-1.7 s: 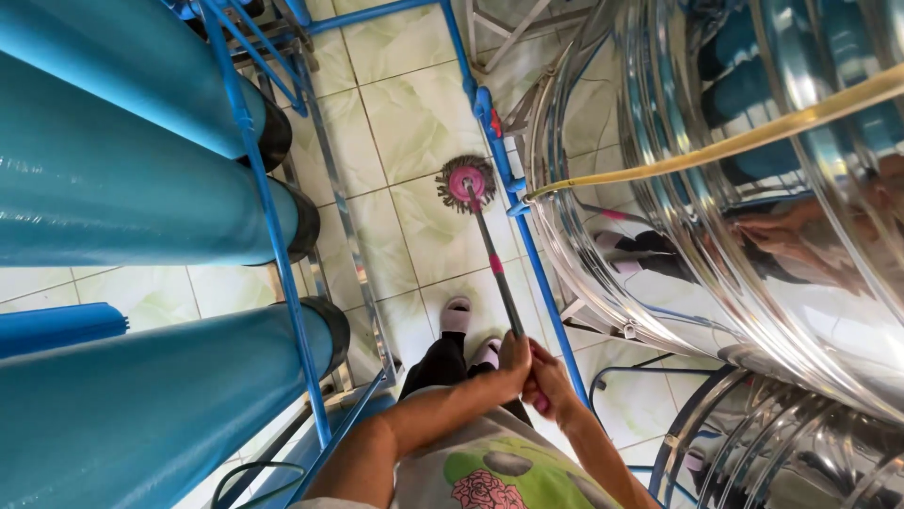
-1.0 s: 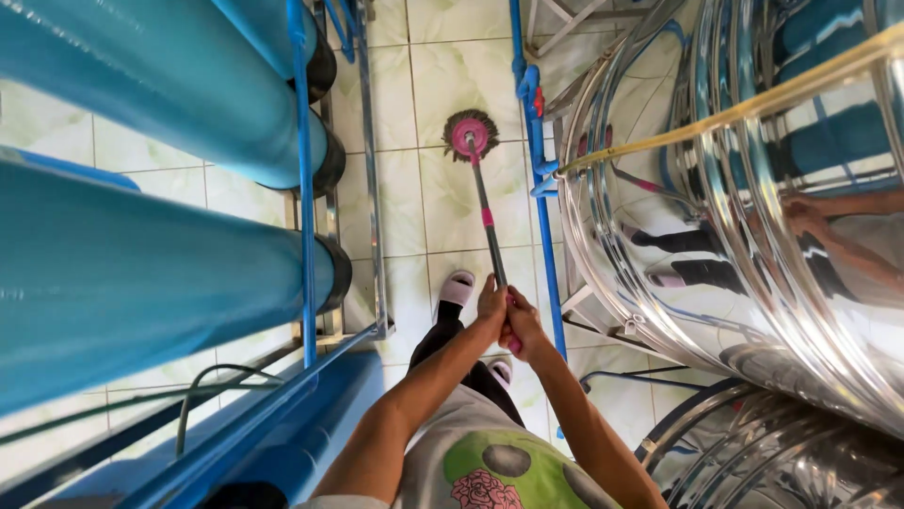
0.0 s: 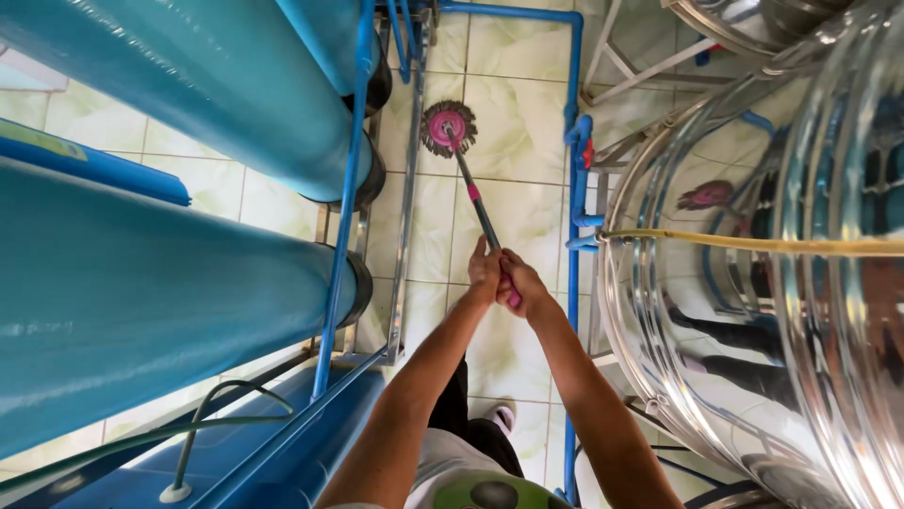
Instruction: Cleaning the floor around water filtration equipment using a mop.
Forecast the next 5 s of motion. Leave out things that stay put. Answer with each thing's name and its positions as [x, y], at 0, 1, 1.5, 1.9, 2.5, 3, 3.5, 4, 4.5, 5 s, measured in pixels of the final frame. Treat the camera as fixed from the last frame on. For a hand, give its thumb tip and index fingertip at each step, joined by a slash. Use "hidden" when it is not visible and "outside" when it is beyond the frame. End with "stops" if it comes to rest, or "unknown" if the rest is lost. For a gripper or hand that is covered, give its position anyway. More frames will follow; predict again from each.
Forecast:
pink spin mop with gray handle: [473, 192] [442, 260] [438, 160] [473, 254] [508, 189] [529, 273] [519, 272] [524, 335] [497, 434] [463, 494]
left hand: [498, 248]/[485, 234] [479, 328]/[476, 321] [460, 221]/[453, 213] [491, 327]/[485, 311] [509, 249]/[506, 244] [513, 344]/[510, 324] [507, 347]/[505, 324] [506, 395]/[506, 375] [482, 493]/[484, 465] outside
right hand: [505, 258]/[499, 247] [488, 346]/[482, 331] [462, 230]/[457, 220] [495, 345]/[487, 332] [508, 260]/[500, 252] [512, 360]/[506, 346] [506, 368]/[502, 354] [501, 419]/[499, 411] outside outside

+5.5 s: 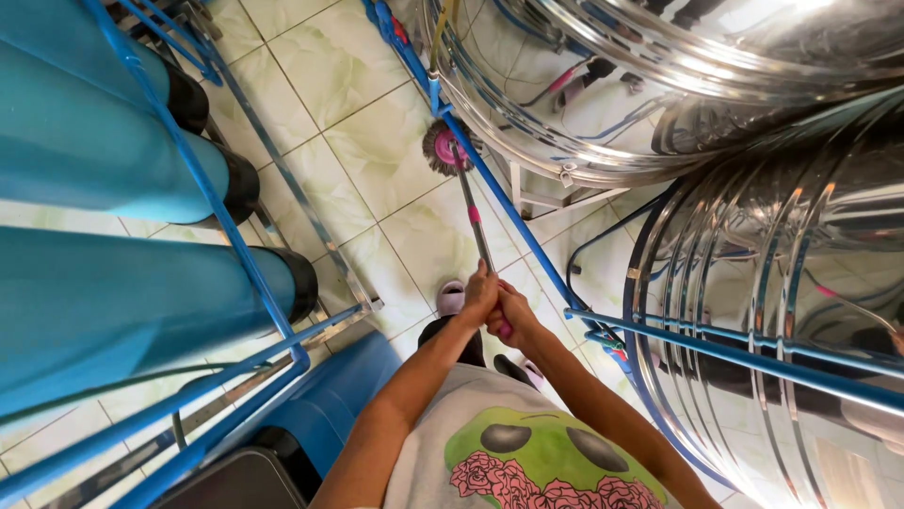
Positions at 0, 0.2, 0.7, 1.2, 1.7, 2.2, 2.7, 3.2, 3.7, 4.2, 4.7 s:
pink spin mop with gray handle: [473, 215] [477, 215] [488, 257] [465, 203] [447, 280] [440, 302] [364, 250] [376, 242] [288, 128] [232, 41] outside
left hand: [493, 273]/[483, 259] [502, 273]/[489, 258] [538, 316]/[513, 298] [499, 252]/[490, 235] [512, 317]/[510, 313] [507, 326]/[507, 329] [435, 276]/[427, 277] [439, 276]/[435, 276] [342, 167]/[344, 174] [288, 81]/[292, 89] [257, 15]/[262, 25]
right hand: [494, 288]/[491, 283] [509, 289]/[504, 281] [545, 332]/[537, 327] [501, 262]/[496, 259] [524, 336]/[510, 327] [524, 351]/[508, 342] [444, 298]/[430, 288] [443, 294]/[431, 284] [340, 171]/[335, 171] [268, 70]/[260, 68] outside

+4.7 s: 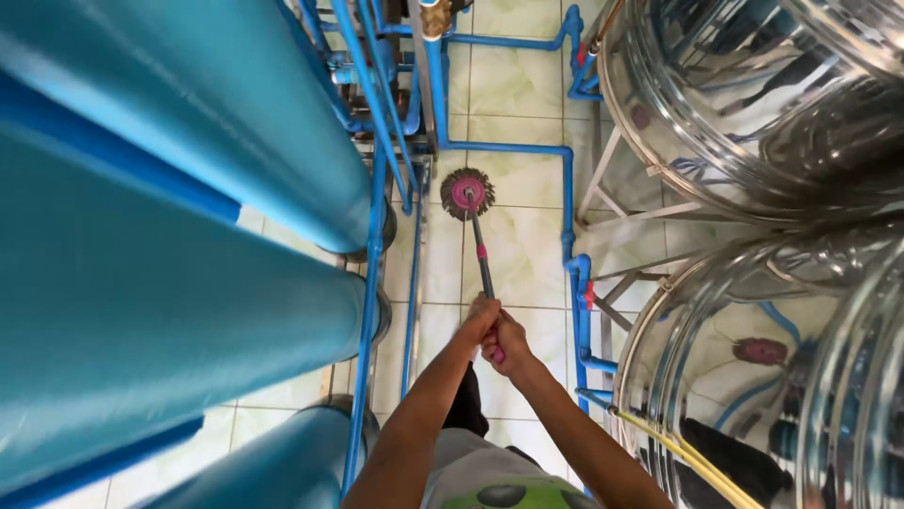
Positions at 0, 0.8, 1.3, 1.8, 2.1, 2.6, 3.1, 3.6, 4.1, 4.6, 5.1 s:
pink spin mop with gray handle: [482, 252] [561, 288] [611, 309] [604, 236] [586, 183] [582, 213] [604, 299] [592, 223] [584, 192] [587, 264] [565, 220]
left hand: [494, 300]/[489, 300] [574, 353]/[562, 345] [624, 368]/[610, 364] [606, 287]/[596, 288] [586, 238]/[578, 239] [584, 274]/[571, 271] [622, 366]/[610, 370] [600, 276]/[596, 289] [585, 250]/[580, 259] [604, 316]/[602, 330] [592, 282]/[592, 298]
right hand: [492, 312]/[488, 309] [587, 372]/[580, 361] [638, 382]/[638, 397] [616, 290]/[613, 293] [594, 238]/[592, 232] [594, 279]/[589, 273] [642, 373]/[640, 391] [610, 276]/[606, 285] [594, 254]/[591, 250] [602, 322]/[604, 333] [592, 294]/[594, 297]

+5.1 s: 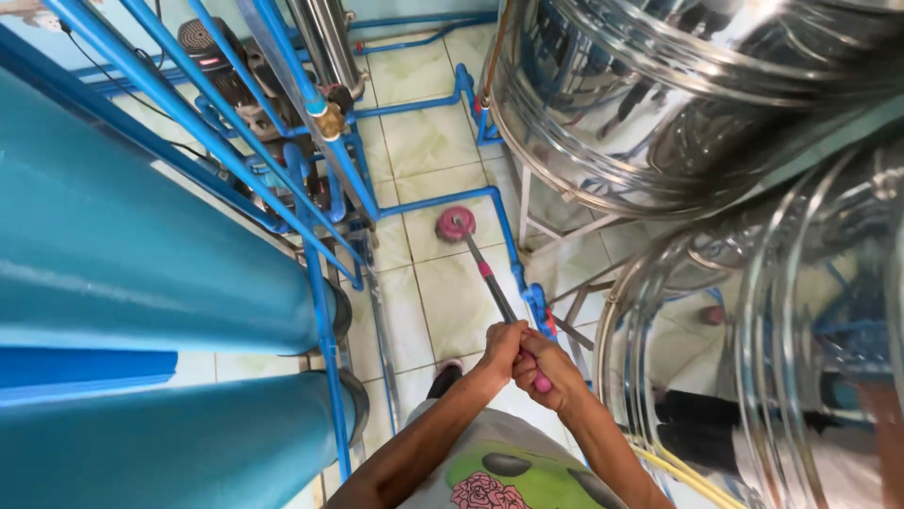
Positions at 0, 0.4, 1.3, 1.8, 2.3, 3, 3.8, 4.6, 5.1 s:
pink spin mop with gray handle: [484, 269] [453, 223] [489, 179] [398, 209] [393, 258] [385, 207] [387, 231] [393, 238] [371, 200]
left hand: [525, 319]/[529, 335] [480, 282]/[483, 300] [502, 227]/[505, 233] [423, 261]/[426, 269] [428, 314]/[437, 309] [419, 255]/[412, 253] [418, 273]/[428, 275] [418, 319]/[409, 302] [399, 273]/[389, 260]
right hand: [521, 332]/[523, 334] [475, 299]/[469, 293] [502, 223]/[488, 235] [431, 258]/[423, 265] [439, 311]/[435, 300] [423, 253]/[416, 261] [425, 268]/[418, 289] [414, 292]/[413, 300] [392, 255]/[391, 261]

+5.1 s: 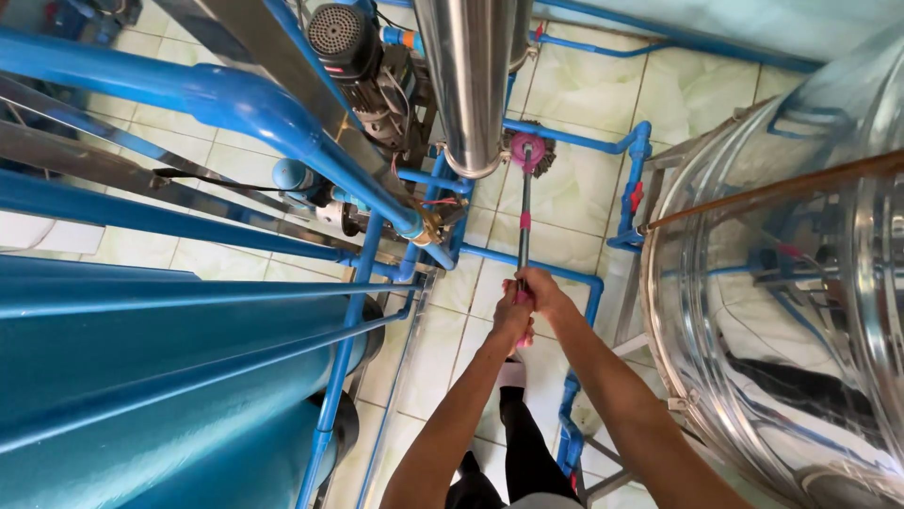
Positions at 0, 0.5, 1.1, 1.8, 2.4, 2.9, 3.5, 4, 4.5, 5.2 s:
pink spin mop with gray handle: [525, 221] [567, 295] [518, 253] [549, 321] [460, 393] [521, 389] [481, 434] [457, 357] [423, 347] [398, 362]
left hand: [530, 304]/[521, 284] [539, 403]/[531, 357] [518, 350]/[506, 324] [524, 426]/[515, 388] outside/[440, 490] outside/[490, 466] outside [469, 496]/[453, 461] [425, 481]/[413, 448] [398, 477]/[386, 440]
right hand: [515, 274]/[510, 278] [537, 349]/[535, 351] [502, 313]/[502, 313] [521, 372]/[520, 373] [448, 451]/[447, 454] [514, 403]/[508, 414] [457, 449]/[457, 466] [457, 391]/[457, 404] [427, 391]/[427, 402] [407, 391]/[403, 413]

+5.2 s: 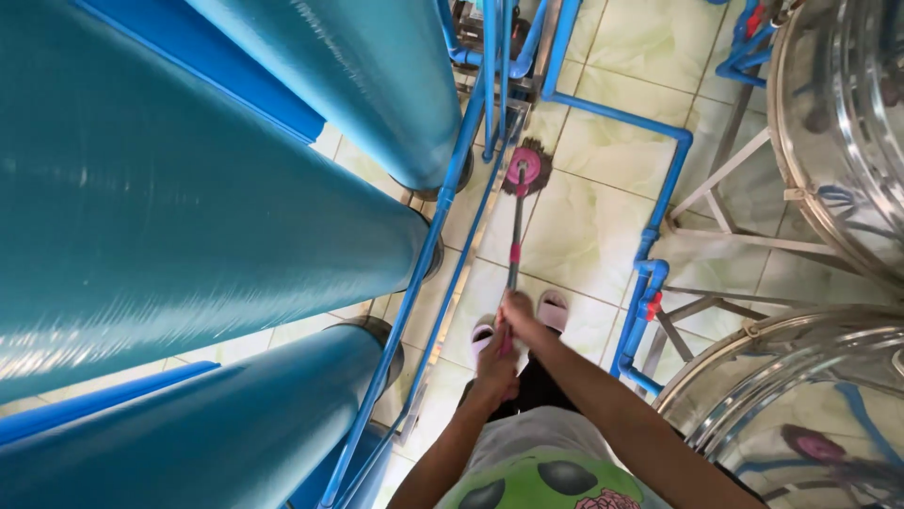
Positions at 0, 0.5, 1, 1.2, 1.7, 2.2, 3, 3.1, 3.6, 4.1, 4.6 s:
pink spin mop with gray handle: [514, 253] [550, 243] [582, 241] [613, 247] [661, 232] [632, 333] [647, 334] [650, 335] [648, 275] [655, 296] [659, 284]
left hand: [518, 348]/[505, 317] [569, 338]/[554, 311] [571, 326]/[564, 303] [590, 313]/[588, 310] [635, 294]/[616, 298] [613, 407]/[611, 393] [640, 387]/[635, 367] [638, 394]/[633, 370] [621, 326]/[613, 301] [620, 364]/[608, 323] [625, 344]/[617, 308]
right hand: [509, 287]/[504, 305] [549, 301]/[543, 303] [562, 300]/[565, 292] [588, 293]/[591, 287] [630, 301]/[622, 298] [644, 434]/[640, 436] [679, 423]/[677, 421] [678, 434]/[675, 434] [662, 342]/[665, 346] [645, 386]/[644, 381] [634, 367]/[633, 370]

